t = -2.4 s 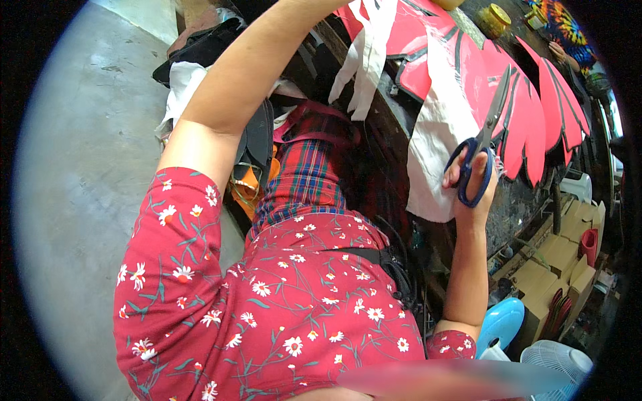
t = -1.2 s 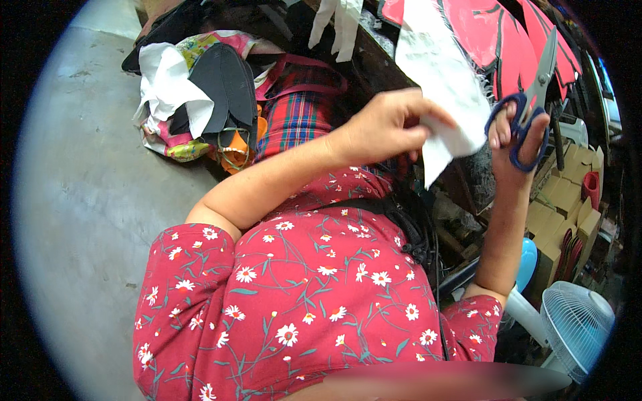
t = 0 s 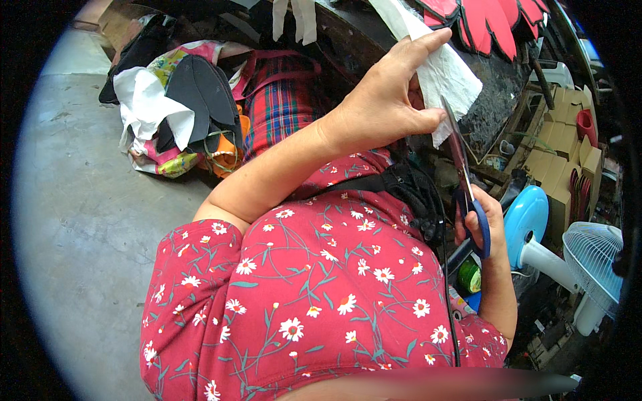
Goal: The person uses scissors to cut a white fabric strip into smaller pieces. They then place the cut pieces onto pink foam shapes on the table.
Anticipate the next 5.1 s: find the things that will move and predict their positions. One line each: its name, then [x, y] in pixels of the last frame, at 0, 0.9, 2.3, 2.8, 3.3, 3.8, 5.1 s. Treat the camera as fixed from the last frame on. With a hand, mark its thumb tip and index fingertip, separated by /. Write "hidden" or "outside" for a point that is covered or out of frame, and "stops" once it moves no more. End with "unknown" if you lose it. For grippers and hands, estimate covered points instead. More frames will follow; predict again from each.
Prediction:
blue-handled scissors: [464, 182] [465, 188] [460, 177] [459, 182] [459, 177] [461, 177] [452, 166]
large white fabric piece: [443, 72] [463, 87] [467, 96] [450, 93] [441, 61] [452, 82] [449, 82]
left hand: [439, 115]/[446, 34] [446, 132]/[448, 37] [449, 141]/[457, 51] [439, 125]/[439, 44] [443, 140]/[448, 54] [439, 125]/[438, 43] [426, 97]/[420, 28]
right hand: [464, 214]/[458, 211] [472, 215]/[451, 207] [478, 210]/[450, 206] [463, 210]/[447, 204] [466, 208]/[449, 204] [468, 207]/[449, 199] [455, 196]/[447, 193]

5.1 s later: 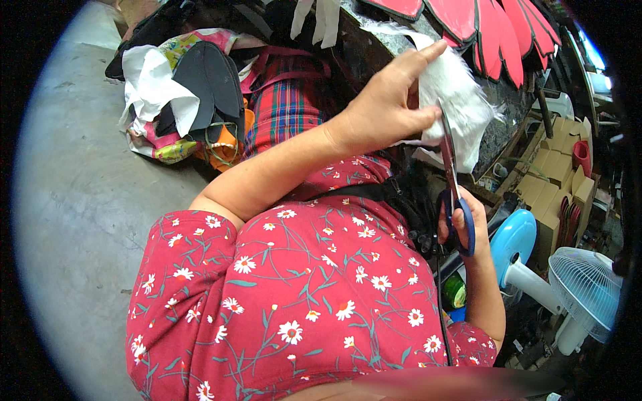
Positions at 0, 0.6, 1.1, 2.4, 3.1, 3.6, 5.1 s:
blue-handled scissors: [451, 182] [452, 167] [451, 118] [459, 50] [450, 51] [446, 46] [503, 106]
large white fabric piece: [459, 102] [458, 93] [442, 85] [423, 72] [421, 78] [419, 83] [491, 99]
left hand: [436, 114]/[439, 48] [441, 102]/[440, 26] [434, 59]/outside [441, 36]/outside [437, 41]/outside [430, 45]/outside [388, 28]/[406, 21]
right hand: [453, 211]/[443, 208] [443, 194]/[442, 194] [445, 138]/[442, 144] [458, 58]/[442, 66] [436, 65]/[441, 70] [436, 61]/[440, 72] [490, 126]/[495, 118]

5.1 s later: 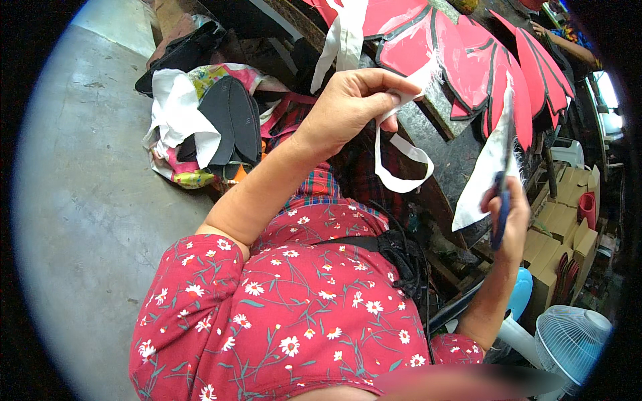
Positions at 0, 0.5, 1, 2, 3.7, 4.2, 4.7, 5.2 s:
blue-handled scissors: [504, 172] [456, 180] [518, 180] [518, 175] [519, 196] [471, 196] [480, 211] [468, 200]
large white fabric piece: [488, 168] [488, 168] [488, 168] [488, 168] [488, 168] [489, 168] [466, 186] [441, 196]
narrow white fabric strip: [386, 175] [382, 178] [192, 101] [344, 23] hidden hidden hidden hidden
left hand: [397, 99]/[415, 92] [390, 119]/[417, 118] unknown
right hand: [487, 194]/[494, 183] [449, 205]/[455, 206] [508, 188]/[499, 187] [513, 182]/[500, 181] [493, 203]/[511, 205] [456, 209]/[473, 200] [446, 234]/[461, 224] [462, 216]/[484, 208]

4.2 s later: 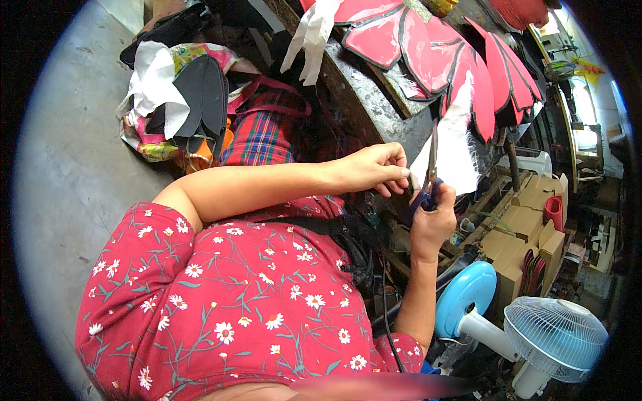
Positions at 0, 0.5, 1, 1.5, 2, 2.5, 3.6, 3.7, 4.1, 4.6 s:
blue-handled scissors: [430, 179] [439, 191] [427, 184] [438, 175] [440, 175] [456, 187] [397, 206] stops
large white fabric piece: [448, 150] [424, 166] [399, 177] [399, 172] [395, 176] [373, 168] [393, 105] [395, 104] [395, 98] [404, 119]
left hand: [408, 171]/[400, 173] [392, 192]/[397, 169] [358, 183]/[391, 173] [370, 164]/[356, 181] [337, 180]/[361, 175] [326, 160]/[379, 146] [372, 142]/[402, 70] [370, 143]/[401, 74] [373, 138]/[395, 60] [379, 153]/[408, 81]
right hand: [414, 192]/[432, 183] [403, 213]/[419, 204] [421, 200]/[443, 193] [424, 195]/[445, 186] [423, 193]/[445, 185] [423, 205]/[440, 196] [381, 233]/[385, 232] [383, 233]/[385, 232] [396, 242]/[383, 232] [388, 233]/[381, 230]

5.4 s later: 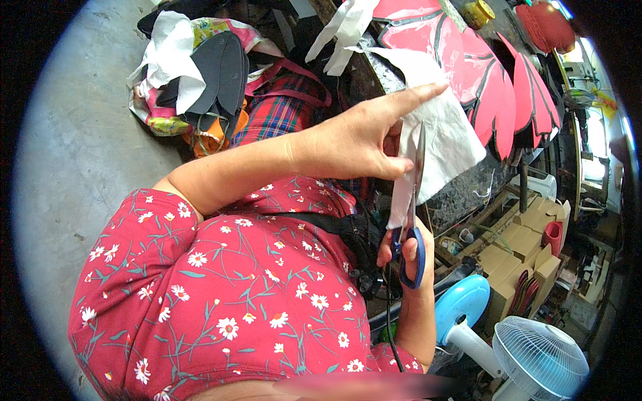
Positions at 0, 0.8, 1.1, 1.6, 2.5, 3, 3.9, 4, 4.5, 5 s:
blue-handled scissors: [412, 213] [409, 207] [408, 204] [411, 201] [419, 187] [431, 177] [517, 104] [507, 106] [444, 163] [432, 167]
large white fabric piece: [441, 130] [425, 87] [424, 97] [430, 99] [447, 119] [453, 125] [474, 108] [473, 107] [460, 83] [455, 81]
left hand: [403, 162]/[439, 81] [403, 153]/[437, 83] [402, 148]/[428, 76] [412, 139]/[432, 67] [419, 145]/[440, 66] [426, 148]/[453, 68] [521, 102]/[532, 45] [515, 97]/[517, 38] [423, 74]/[421, 57] [395, 79]/[398, 58]
right hand: [409, 242]/[390, 233] [403, 238]/[391, 234] [399, 232]/[390, 228] [402, 230]/[391, 225] [418, 218]/[394, 209] [432, 205]/[405, 199] [518, 108]/[492, 116] [511, 110]/[486, 119] [447, 189]/[423, 182] [422, 186]/[421, 194]

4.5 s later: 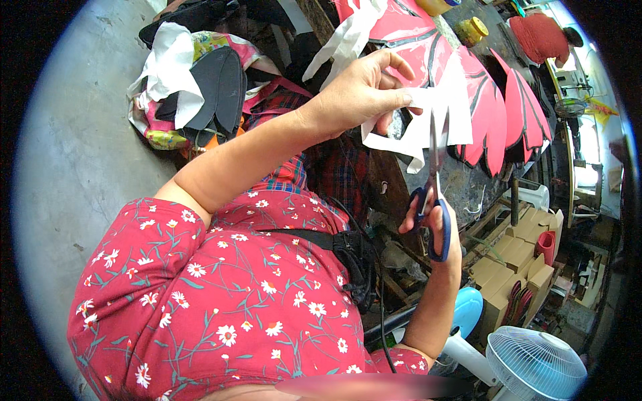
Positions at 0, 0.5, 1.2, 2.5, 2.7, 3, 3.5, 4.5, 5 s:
blue-handled scissors: [434, 182] [423, 186] [427, 181] [463, 182] [461, 154] [469, 145] [468, 152] [468, 148] [469, 146]
large white fabric piece: [451, 105] [445, 105] [445, 105] [440, 116] [440, 114] [432, 114] [432, 121] [432, 119] [431, 115]
narrow white fabric strip: [381, 142] [371, 145] [351, 91] hidden hidden hidden hidden hidden hidden
left hand: [415, 97]/[414, 80] [389, 105]/[392, 83] outside [402, 127]/[419, 114] [403, 123]/[412, 116] [397, 123]/[401, 118] [392, 143]/[408, 132] [401, 157]/[412, 143] [407, 155]/[408, 147]
right hand: [437, 207]/[414, 201] [413, 204]/[413, 212] [416, 192]/[429, 208] [435, 186]/[447, 189] [436, 156]/[448, 159] [435, 147]/[453, 148] [436, 153]/[453, 155] [436, 151]/[452, 151] [434, 150]/[452, 149]

